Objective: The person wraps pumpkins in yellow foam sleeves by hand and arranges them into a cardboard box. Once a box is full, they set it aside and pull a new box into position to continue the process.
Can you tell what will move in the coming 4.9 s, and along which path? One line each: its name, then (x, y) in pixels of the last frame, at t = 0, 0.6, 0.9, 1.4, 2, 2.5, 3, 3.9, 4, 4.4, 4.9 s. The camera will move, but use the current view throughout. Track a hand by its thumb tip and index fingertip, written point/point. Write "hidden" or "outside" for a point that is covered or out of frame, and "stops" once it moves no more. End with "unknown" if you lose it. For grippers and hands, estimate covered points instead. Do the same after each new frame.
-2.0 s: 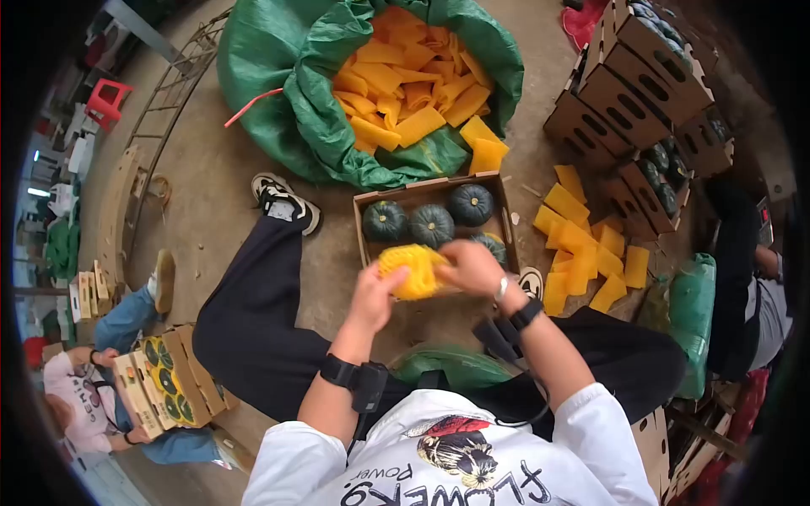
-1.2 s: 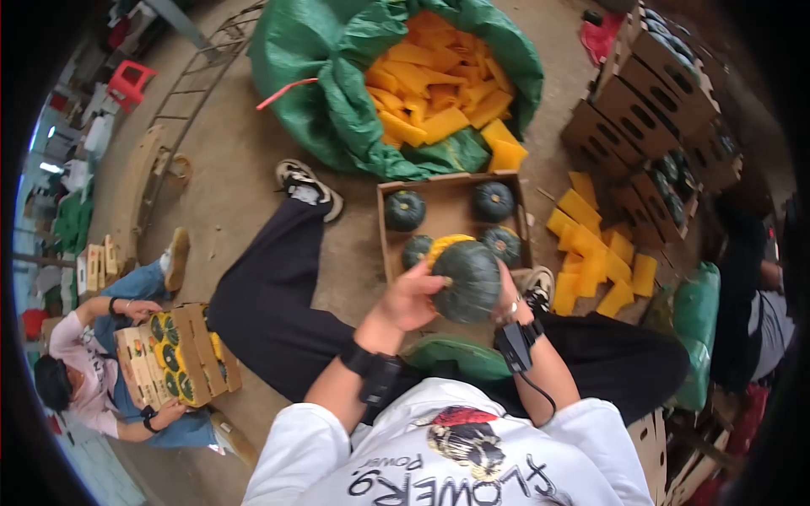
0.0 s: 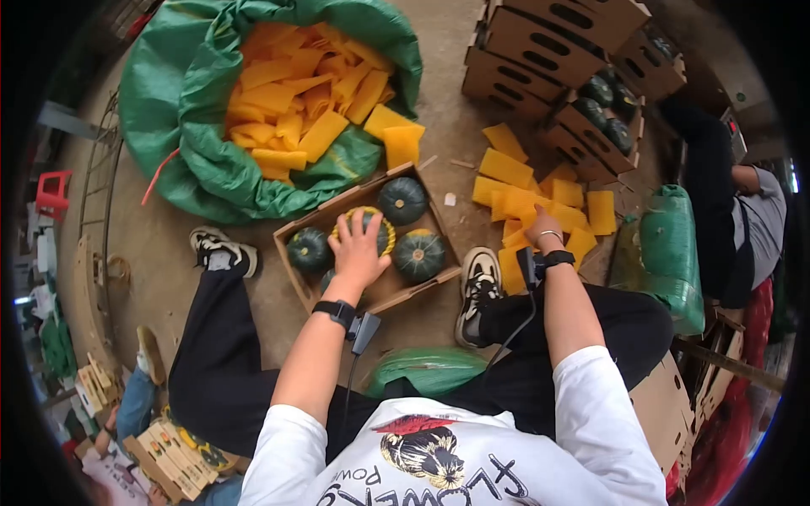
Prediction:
dark green pumpkin: (419, 254) (419, 254) (419, 254) (413, 254) (403, 343) (410, 327) (422, 244) (410, 260) stops
dark green pumpkin: (402, 200) (402, 200) (402, 200) (402, 200) (402, 200) (402, 200) (402, 200) (402, 200) (402, 200) (402, 200) (362, 273)
yellow foam sleeve: (377, 233) (360, 245) stops
yellow foam sleeve: (521, 240) (395, 397) (395, 338) (336, 298) (366, 336) (408, 333) (431, 244) (406, 267) stops
yellow foam sleeve: hidden hidden hidden hidden hidden hidden (520, 209) (432, 372) (431, 362) (352, 296) (322, 276)
left hand: (385, 259)/(377, 217) (410, 378)/(409, 352) (365, 332)/(355, 309) (341, 305)/(336, 284) (371, 378)/(382, 320) (413, 352)/(371, 303) (442, 266)/(428, 218) (416, 366)/(416, 355) (419, 361)/(418, 347) (354, 293)/(355, 276) (359, 293)/(343, 260)
right hand: (520, 225)/(535, 202) (412, 362)/(405, 359) (432, 323)/(428, 315) (402, 272)/(403, 238) (410, 306)/(394, 313) (429, 286)/(401, 292) (507, 211)/(507, 204) (426, 336)/(418, 328) (437, 327)/(423, 316) (393, 253)/(401, 244) (358, 318)/(325, 270)

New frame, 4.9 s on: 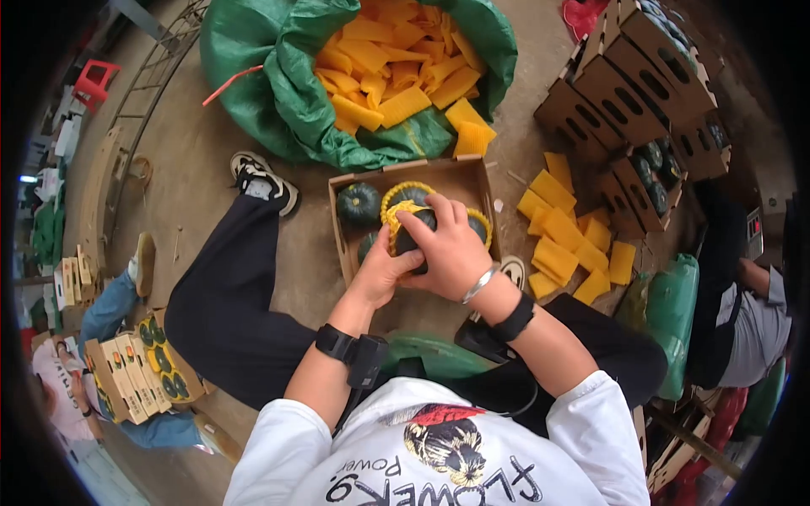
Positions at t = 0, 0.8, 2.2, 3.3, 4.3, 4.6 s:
dark green pumpkin: (419, 238) (440, 288) (457, 185) stops
dark green pumpkin: (371, 249) (371, 249) (371, 249) (371, 249) (362, 265) (411, 302)
yellow foam sleeve: (409, 197) (409, 197) (412, 217) stops
yellow foam sleeve: (399, 221) (441, 291) (450, 182) (459, 189) stops
yellow foam sleeve: hidden hidden hidden (401, 346) (339, 254) (395, 271)
left hand: (424, 250)/(410, 218) (439, 295)/(429, 256) (433, 195)/(426, 193) (427, 333)/(424, 301) (362, 278)/(347, 241) (371, 317)/(397, 278)
right hand: (412, 275)/(403, 217) (476, 260)/(448, 255) (455, 203)/(446, 172) (427, 350)/(417, 342) (349, 296)/(345, 249) (418, 277)/(399, 280)

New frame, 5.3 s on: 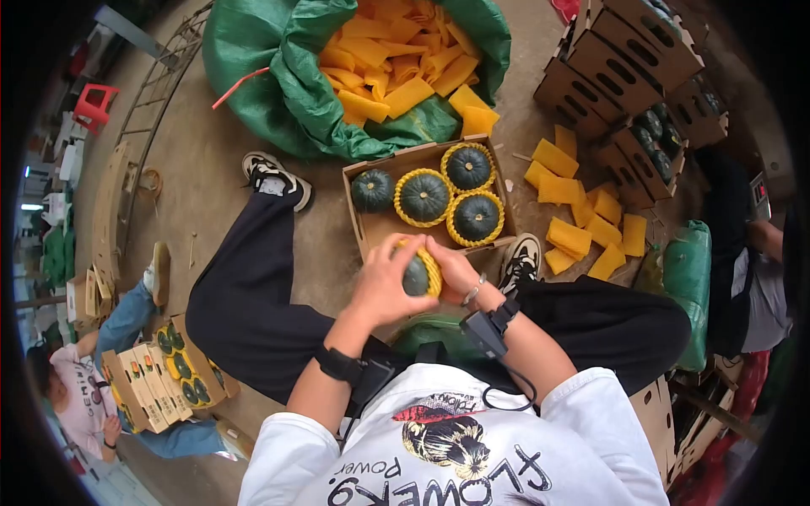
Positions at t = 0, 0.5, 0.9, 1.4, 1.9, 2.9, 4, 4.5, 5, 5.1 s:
dark green pumpkin: (410, 269) (395, 235) (393, 235) stops
dark green pumpkin: (372, 190) (372, 190) (372, 190) (372, 190) (372, 190) (397, 242) (423, 271) (373, 172) (377, 186) (376, 186)
yellow foam sleeve: (427, 268) (404, 237) (400, 235) (388, 237) stops
yellow foam sleeve: hidden hidden (563, 233) (464, 309) (438, 285) (347, 206) (422, 272) (385, 174) (383, 183) (382, 183)
left hand: (428, 299)/(419, 240) (408, 251)/(402, 217) (405, 250)/(400, 219) (465, 295)/(460, 244) (425, 282)/(425, 269) (366, 239)/(364, 204) (419, 266)/(399, 242) (393, 179)/(375, 142) (390, 205)/(396, 169) (391, 205)/(395, 169)
right hand: (430, 239)/(407, 243) (420, 214)/(409, 194) (565, 222)/(566, 215) (460, 291)/(462, 267) (449, 264)/(446, 264) (402, 195)/(385, 189) (445, 224)/(414, 228) (382, 221)/(381, 220) (414, 198)/(409, 188) (405, 172)/(405, 163)

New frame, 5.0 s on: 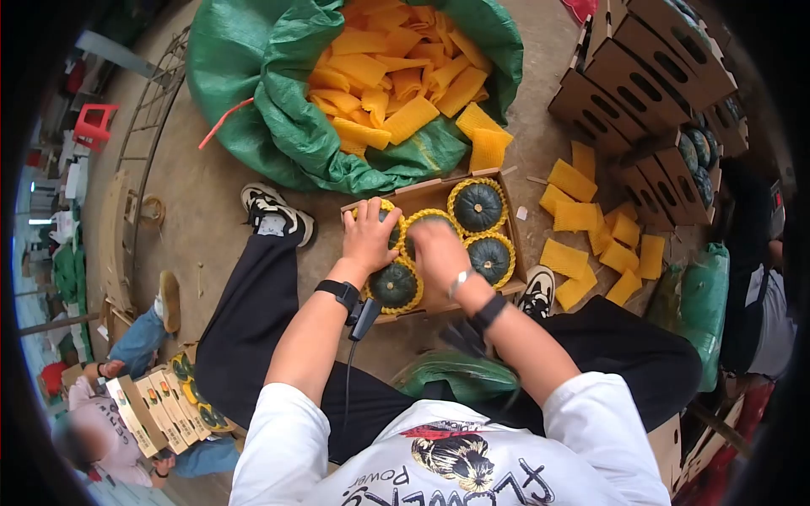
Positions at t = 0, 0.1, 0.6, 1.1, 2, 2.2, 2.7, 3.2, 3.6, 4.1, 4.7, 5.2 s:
yellow foam sleeve: hidden hidden hidden (534, 237) (465, 339) (440, 323) (440, 299) (442, 295) (438, 314) (431, 310) (439, 296) (441, 290)
yellow foam sleeve: hidden hidden hidden hidden (576, 284) (576, 284) (576, 284) (576, 284) (576, 284) (576, 284) (576, 284) (584, 249)
left hand: (394, 250)/(399, 213) (396, 250)/(398, 212) (403, 260)/(411, 212) (421, 232)/(411, 199) (455, 370)/(457, 356) (444, 326)/(443, 318) (406, 309)/(402, 312) (415, 296)/(427, 293) (432, 307)/(438, 305) (413, 292)/(435, 287) (435, 302)/(440, 290) (445, 298)/(438, 299)
right hand: (419, 248)/(413, 236) (408, 218)/(408, 206) (526, 180)/(521, 175) (547, 230)/(543, 214) (472, 323)/(460, 313) (455, 337)/(452, 321) (478, 299)/(481, 291) (480, 278)/(465, 270) (451, 298)/(450, 300) (470, 292)/(448, 295) (527, 244)/(524, 233) (575, 255)/(585, 236)

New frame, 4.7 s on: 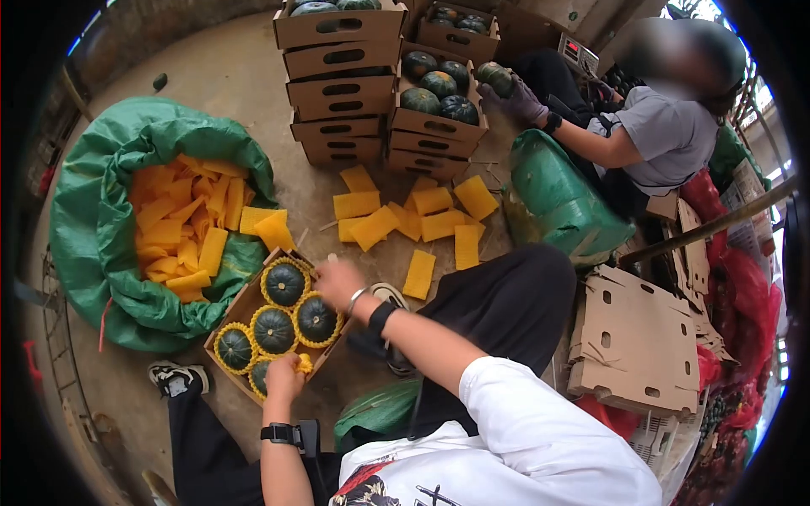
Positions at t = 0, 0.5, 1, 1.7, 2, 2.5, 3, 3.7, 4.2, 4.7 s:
yellow foam sleeve: (419, 275) (394, 246) (311, 392) (302, 362) (285, 363) (232, 317) (242, 308) (249, 307) (249, 307) hidden
cardboard box of pumpkins: (438, 101) (438, 101) (438, 101) (438, 101) (438, 101) (438, 101) (438, 101) (440, 101) (419, 181) (311, 283)
green pumpkin with orange patch: (438, 83) (438, 83) (438, 83) (438, 83) (438, 83) (438, 83) (438, 83) (438, 83) (434, 180) (318, 269)
dark green pumpkin: (453, 73) (453, 73) (453, 73) (453, 73) (453, 73) (453, 73) (453, 73) (453, 73) (472, 172) (372, 266)
left hand: (296, 370)/(295, 359) (307, 362)/(304, 366) (311, 390)/(282, 355) (301, 376)/(285, 362) (280, 356)/(275, 346) (240, 328)/(219, 311) (246, 313)/(234, 301) (306, 288)/(302, 285) (397, 213)/(369, 212) (267, 343)/(255, 318)
right hand: (322, 283)/(317, 277) (387, 257)/(389, 236) (296, 376)/(279, 355) (321, 361)/(313, 342) (284, 343)/(280, 334) (249, 323)/(241, 320) (254, 301)/(257, 297) (481, 132)/(490, 137) (434, 248)/(439, 265) (393, 274)/(399, 259)

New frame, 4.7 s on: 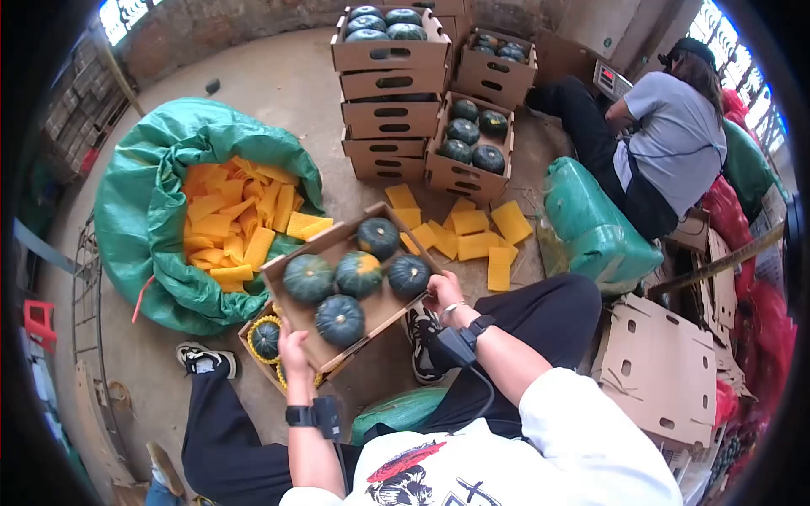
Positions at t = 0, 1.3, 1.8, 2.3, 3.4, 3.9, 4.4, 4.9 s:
cardboard box of pumpkins: (351, 286) (300, 329) stops
green pumpkin with orange patch: (358, 273) (294, 328) (294, 328) (289, 327) (315, 376) (293, 321) (291, 327) (291, 327)
dark green pumpkin: (409, 276) (337, 320) stops
yellow foam sleeve: hidden (367, 409) (312, 380) (257, 370) (317, 372) (302, 316) (290, 327) (290, 327)
yellow foam sleeve: hidden (414, 282) (414, 282) (414, 282) (414, 282) (422, 274) (352, 341) (340, 380)
left hand: (303, 334)/(294, 310) (349, 391)/(330, 355) (294, 388)/(284, 386) (265, 378)/(252, 368) (325, 387)/(277, 369) (315, 340)/(295, 300) (334, 368)/(317, 336) (321, 387)/(310, 378)
right hand: (427, 284)/(434, 272) (340, 395)/(340, 377) (335, 371)/(330, 363) (297, 342)/(273, 313) (321, 335)/(299, 348) (403, 252)/(415, 257) (352, 330)/(345, 321) (358, 366)/(354, 360)

